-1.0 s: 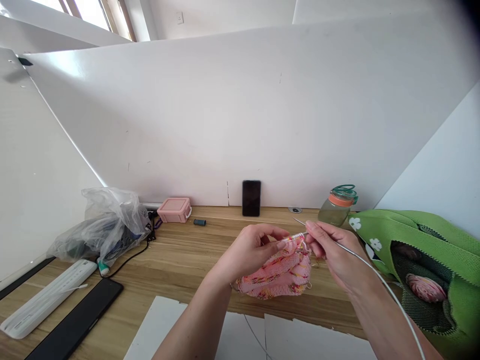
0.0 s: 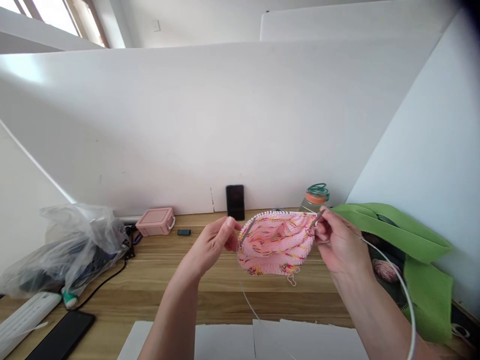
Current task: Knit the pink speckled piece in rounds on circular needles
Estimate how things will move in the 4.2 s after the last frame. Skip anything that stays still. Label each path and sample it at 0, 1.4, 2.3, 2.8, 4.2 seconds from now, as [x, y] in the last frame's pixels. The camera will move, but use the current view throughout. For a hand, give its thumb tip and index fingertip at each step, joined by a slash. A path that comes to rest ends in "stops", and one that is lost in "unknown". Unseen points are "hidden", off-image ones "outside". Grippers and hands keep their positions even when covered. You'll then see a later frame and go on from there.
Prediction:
pink speckled knitting: [276, 243] [267, 246] [267, 255] [266, 266] [271, 260]
metal circular knitting needles: [333, 221] [318, 225] [318, 228] [309, 233] [314, 231]
left hand: [238, 220]/[244, 233] [237, 224]/[236, 221] [237, 219]/[248, 231] [252, 248]/[258, 247] [253, 239]/[253, 247]
right hand: [321, 208]/[324, 223] [306, 215]/[312, 224] [298, 217]/[307, 237] [290, 223]/[301, 246] [295, 219]/[303, 237]

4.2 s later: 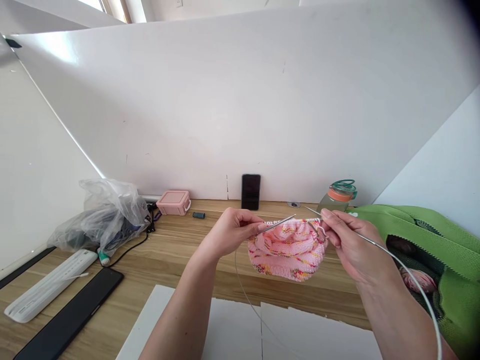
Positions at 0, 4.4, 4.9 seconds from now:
pink speckled knitting: [287, 249] [371, 272] [372, 272]
left hand: [270, 226]/[269, 234] [307, 233]/[384, 251] [308, 233]/[384, 254]

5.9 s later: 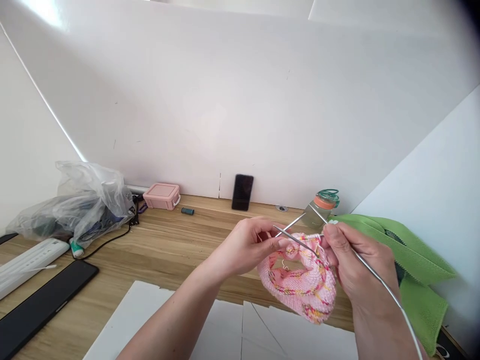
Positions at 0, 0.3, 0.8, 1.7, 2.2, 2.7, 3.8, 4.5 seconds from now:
pink speckled knitting: [299, 279] [298, 275] [294, 288] [278, 285] [273, 278] [270, 277] [277, 280] [279, 289]
metal circular knitting needles: [340, 236] [339, 240] [333, 245] [314, 243] [325, 234] [318, 252] stops
left hand: [294, 244]/[295, 246] [291, 238]/[303, 238] [295, 249]/[297, 247] [291, 242]/[298, 238] [294, 238]/[285, 233] [294, 237]/[281, 235] [295, 244]/[288, 240] [298, 248]/[288, 243]
right hand: [323, 226]/[323, 251] [320, 226]/[325, 258] [314, 231]/[332, 264] [303, 229]/[299, 250] [360, 233]/[313, 241] [323, 248]/[318, 267] [321, 250]/[309, 244] [313, 255]/[310, 257]

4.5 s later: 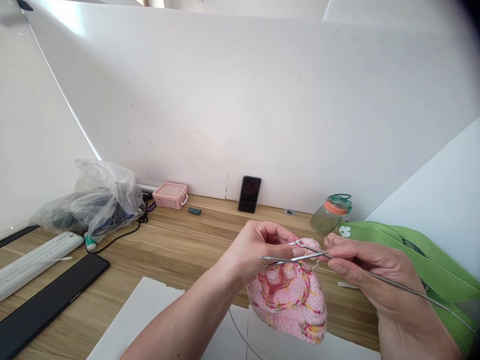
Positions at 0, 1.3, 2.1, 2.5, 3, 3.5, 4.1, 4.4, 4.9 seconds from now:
pink speckled knitting: [289, 295] [290, 292] [286, 287] [286, 296] [292, 306] [285, 286] [278, 272] [289, 291] [281, 285]
metal circular knitting needles: [335, 258] [334, 257] [336, 257] [321, 256] [326, 271] [323, 255] [328, 258] [319, 256] [333, 255]
left hand: [311, 253]/[299, 248] [311, 261]/[297, 245] [308, 250]/[299, 243] [317, 261]/[310, 250] [321, 260]/[316, 266] [303, 239]/[300, 247] [298, 234]/[288, 236] [307, 238]/[299, 242] [305, 249]/[297, 243]
right hand: [327, 262]/[323, 264] [325, 260]/[315, 253] [329, 258]/[324, 261] [324, 256]/[312, 261] [300, 297]/[298, 234] [308, 252]/[310, 254] [320, 251]/[328, 267] [306, 249]/[310, 253] [323, 253]/[327, 265]

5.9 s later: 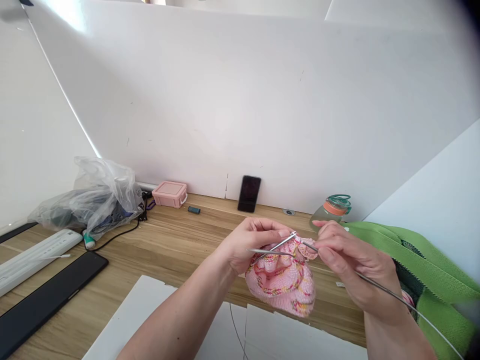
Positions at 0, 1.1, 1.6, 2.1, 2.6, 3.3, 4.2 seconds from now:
pink speckled knitting: [283, 278] [290, 298] [280, 273] [280, 276] [284, 289] [282, 285] [279, 279]
metal circular knitting needles: [330, 257] [318, 260] [326, 255] [313, 250] [328, 254] [316, 261] [317, 248]
left hand: [296, 235]/[295, 239] [311, 252]/[304, 252] [292, 227]/[291, 238] [297, 234]/[289, 236] [302, 245]/[295, 240] [312, 254]/[306, 256] [296, 239]/[289, 234]
right hand: [319, 252]/[315, 262] [297, 264]/[306, 246] [311, 250]/[311, 256] [310, 250]/[309, 254] [321, 250]/[323, 265] [295, 284]/[298, 234] [310, 248]/[307, 252]

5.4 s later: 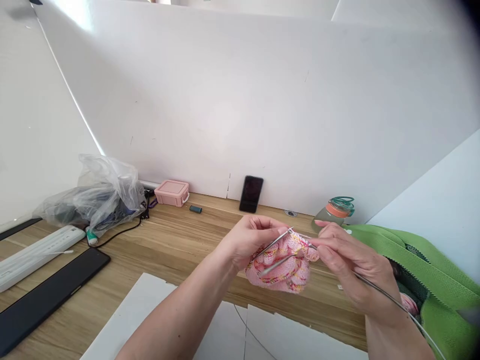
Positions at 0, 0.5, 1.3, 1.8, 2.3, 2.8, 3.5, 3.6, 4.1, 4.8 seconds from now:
pink speckled knitting: [280, 264] [278, 268] [288, 296] [283, 269] [281, 275] [282, 273] [280, 262] [280, 262] [281, 271] [279, 265]
metal circular knitting needles: [327, 253] [323, 250] [318, 258] [324, 252] [317, 249] [320, 249] stops
left hand: [294, 231]/[289, 235] [297, 237]/[290, 231] [311, 251]/[305, 252] [294, 227]/[290, 235] [299, 235]/[289, 234] [298, 237]/[287, 234] [289, 223]/[287, 222] [289, 221]/[287, 224] [297, 238]/[295, 231] [292, 226]/[290, 223]
right hand: [317, 251]/[302, 245] [314, 248]/[311, 249] [300, 271]/[302, 244] [317, 250]/[311, 255] [310, 248]/[306, 247] [317, 250]/[304, 246] [326, 257]/[304, 235] [326, 256]/[307, 235] [327, 257]/[311, 236] [334, 260]/[308, 235]

